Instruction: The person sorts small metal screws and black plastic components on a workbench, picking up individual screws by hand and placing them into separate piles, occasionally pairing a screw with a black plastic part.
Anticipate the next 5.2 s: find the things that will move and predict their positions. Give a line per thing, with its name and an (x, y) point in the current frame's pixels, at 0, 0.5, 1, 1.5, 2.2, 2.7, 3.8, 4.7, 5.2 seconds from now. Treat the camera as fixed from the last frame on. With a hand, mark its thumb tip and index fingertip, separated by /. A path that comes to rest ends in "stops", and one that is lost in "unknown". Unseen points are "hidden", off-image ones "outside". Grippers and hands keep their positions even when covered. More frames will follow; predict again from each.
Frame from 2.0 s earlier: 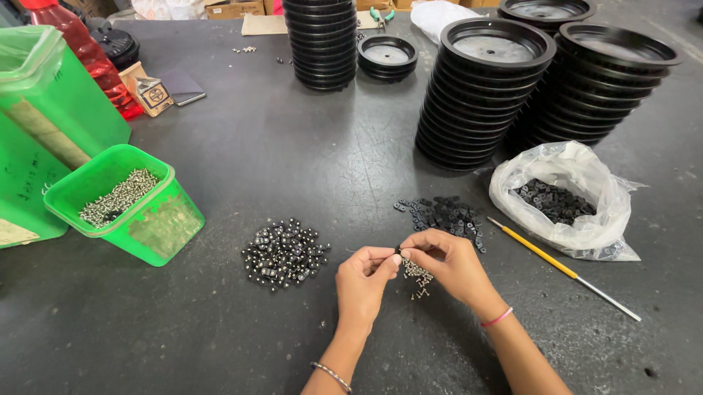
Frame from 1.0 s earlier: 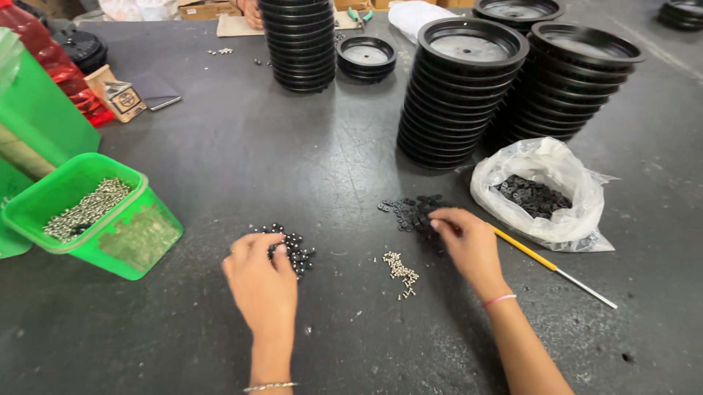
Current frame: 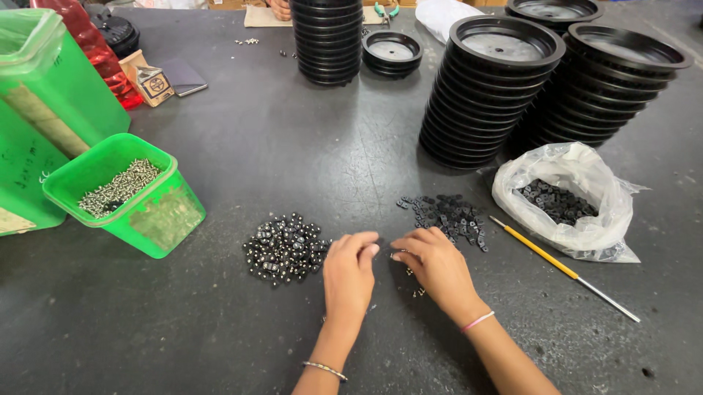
small black plastic part: (381, 240) (376, 240) (389, 240) (399, 245) (396, 241) (367, 232) (365, 235) (399, 242) (404, 248)
left hand: (374, 246)/(374, 236) (374, 243)/(373, 238) (384, 246)/(383, 243) (393, 248)/(392, 243) (393, 244)/(393, 237) (367, 238)/(369, 227) (370, 235)/(374, 237) (395, 249)/(394, 244) (399, 253)/(398, 247)
right hand: (397, 257)/(396, 245) (395, 249)/(395, 242) (398, 247)/(398, 239) (409, 248)/(403, 241) (408, 245)/(401, 238) (401, 257)/(400, 249) (407, 245)/(402, 236) (406, 245)/(406, 240) (410, 250)/(406, 240)

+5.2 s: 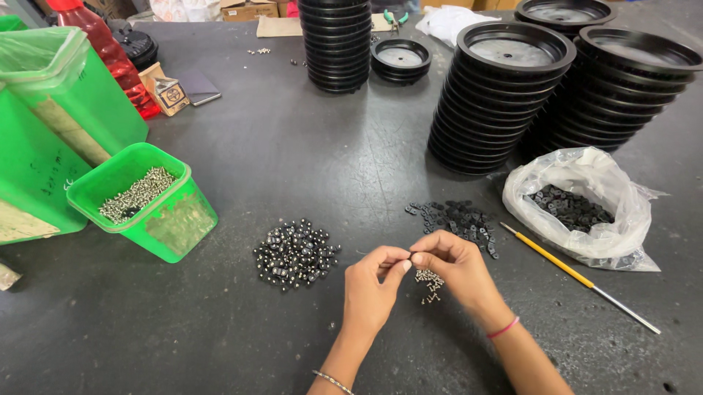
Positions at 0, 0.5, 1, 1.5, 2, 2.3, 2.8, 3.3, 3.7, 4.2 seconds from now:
small black plastic part: (411, 256) (398, 245) (326, 226) (301, 226) hidden hidden hidden hidden hidden hidden
left hand: (406, 261)/(405, 254) (391, 253)/(389, 245) (323, 234)/(320, 227) (297, 235)/(301, 226) (273, 234)/(265, 228) (349, 241)/(344, 232) (403, 262)/(403, 257) (393, 258)/(395, 253) (394, 259)/(396, 247) (396, 260)/(397, 253)
right hand: (418, 258)/(414, 247) (445, 234)/(436, 227) (483, 218)/(476, 213) (453, 258)/(449, 247) (455, 259)/(451, 249) (454, 249)/(450, 245) (438, 254)/(433, 246) (429, 262)/(424, 252) (430, 264)/(425, 256) (428, 254)/(431, 251)

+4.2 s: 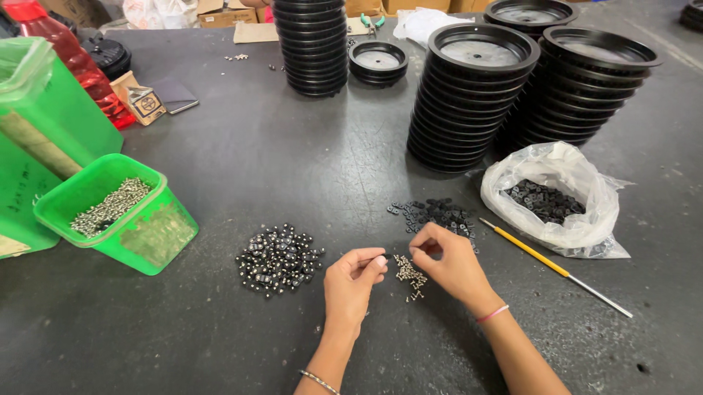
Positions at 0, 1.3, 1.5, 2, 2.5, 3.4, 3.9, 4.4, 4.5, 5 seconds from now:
small black plastic part: (386, 257) (388, 251) (389, 251) (393, 253) (367, 242) (390, 251) (394, 256) (274, 249) (271, 253) hidden
left hand: (382, 259)/(383, 252) (383, 256)/(382, 250) (382, 257)/(382, 253) (391, 260)/(390, 253) (371, 250)/(374, 241) (388, 256)/(386, 253) (390, 260)/(389, 256) (282, 248)/(279, 242) (278, 249)/(274, 246) (315, 247)/(308, 242)
right hand: (413, 251)/(416, 248) (397, 258)/(397, 252) (397, 257)/(397, 249) (401, 257)/(397, 249) (417, 264)/(413, 256) (400, 256)/(400, 249) (401, 257)/(395, 250) (456, 218)/(453, 210) (455, 225)/(453, 216) (433, 251)/(430, 241)

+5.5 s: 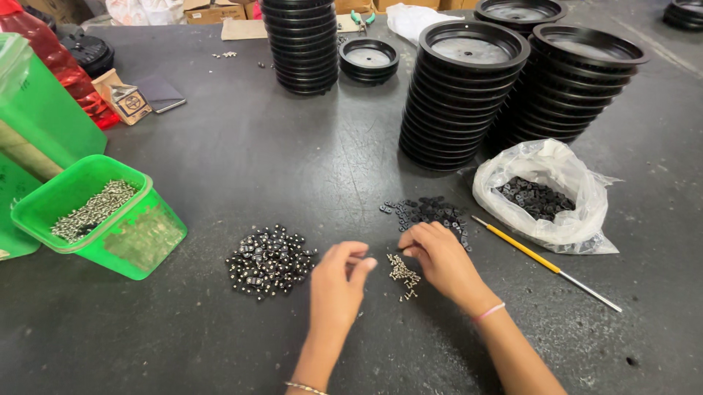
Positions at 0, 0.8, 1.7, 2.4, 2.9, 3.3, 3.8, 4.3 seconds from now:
small black plastic part: (400, 249) (370, 251) (379, 256) (381, 253) (387, 259) (385, 248) (360, 242) (370, 247)
left hand: (372, 260)/(362, 247) (368, 255)/(364, 251) (372, 257)/(372, 252) (379, 259)/(378, 256) (382, 264)/(381, 260) (381, 256)/(381, 249) (361, 248)/(364, 238) (371, 256)/(371, 247)
right hand: (407, 253)/(406, 247) (410, 261)/(407, 257) (390, 261)/(385, 252) (390, 256)/(388, 249) (393, 258)/(390, 253) (406, 250)/(401, 236) (402, 265)/(399, 256) (402, 262)/(400, 256)

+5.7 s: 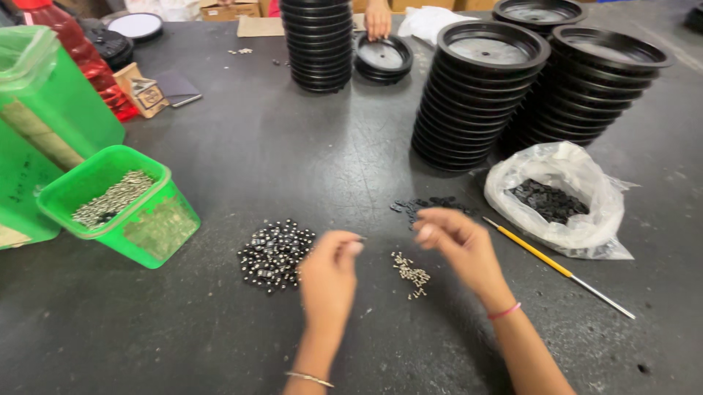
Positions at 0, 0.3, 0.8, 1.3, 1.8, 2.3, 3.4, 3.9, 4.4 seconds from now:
small black plastic part: hidden hidden hidden (396, 259) (380, 249) (383, 251) (395, 254) (393, 251) (367, 239)
left hand: (353, 246)/(352, 240) (283, 245)/(274, 229) (354, 254)/(347, 242) (395, 263)/(390, 250) (381, 253)/(375, 249) (383, 257)/(380, 249) (391, 259)/(390, 253) (383, 251)/(385, 246) (368, 246)/(371, 241)
right hand: (429, 231)/(422, 217) (451, 225)/(451, 218) (424, 236)/(430, 231) (402, 258)/(402, 251) (415, 265)/(410, 258) (406, 254)/(403, 246) stops

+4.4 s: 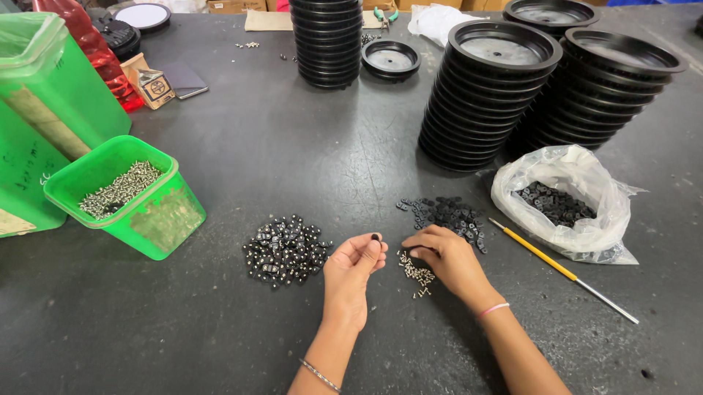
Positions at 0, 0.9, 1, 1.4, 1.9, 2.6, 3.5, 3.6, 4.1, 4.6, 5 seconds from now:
small black plastic part: (376, 237) (379, 242) (380, 242) (386, 240) (400, 245) (402, 252) hidden hidden hidden hidden hidden
small black plastic part: hidden hidden hidden hidden hidden hidden hidden hidden (427, 239) (385, 245) (383, 247)
left hand: (376, 243)/(379, 239) (380, 245)/(382, 243) (382, 246)/(383, 243) (385, 247)/(386, 243) (398, 251)/(394, 246) (399, 256)/(395, 253) (295, 243)/(283, 225) (306, 242)/(292, 222) (381, 254)/(375, 240) (382, 247)/(377, 243) (378, 250)/(375, 246)
right hand: (412, 255)/(407, 243) (412, 250)/(411, 243) (415, 249)/(414, 241) (415, 243)/(414, 238) (410, 250)/(409, 245) (410, 254)/(404, 245) (460, 223)/(461, 215) (446, 230)/(444, 220) (424, 244)/(426, 234) (415, 253)/(401, 244) (408, 259)/(401, 253)

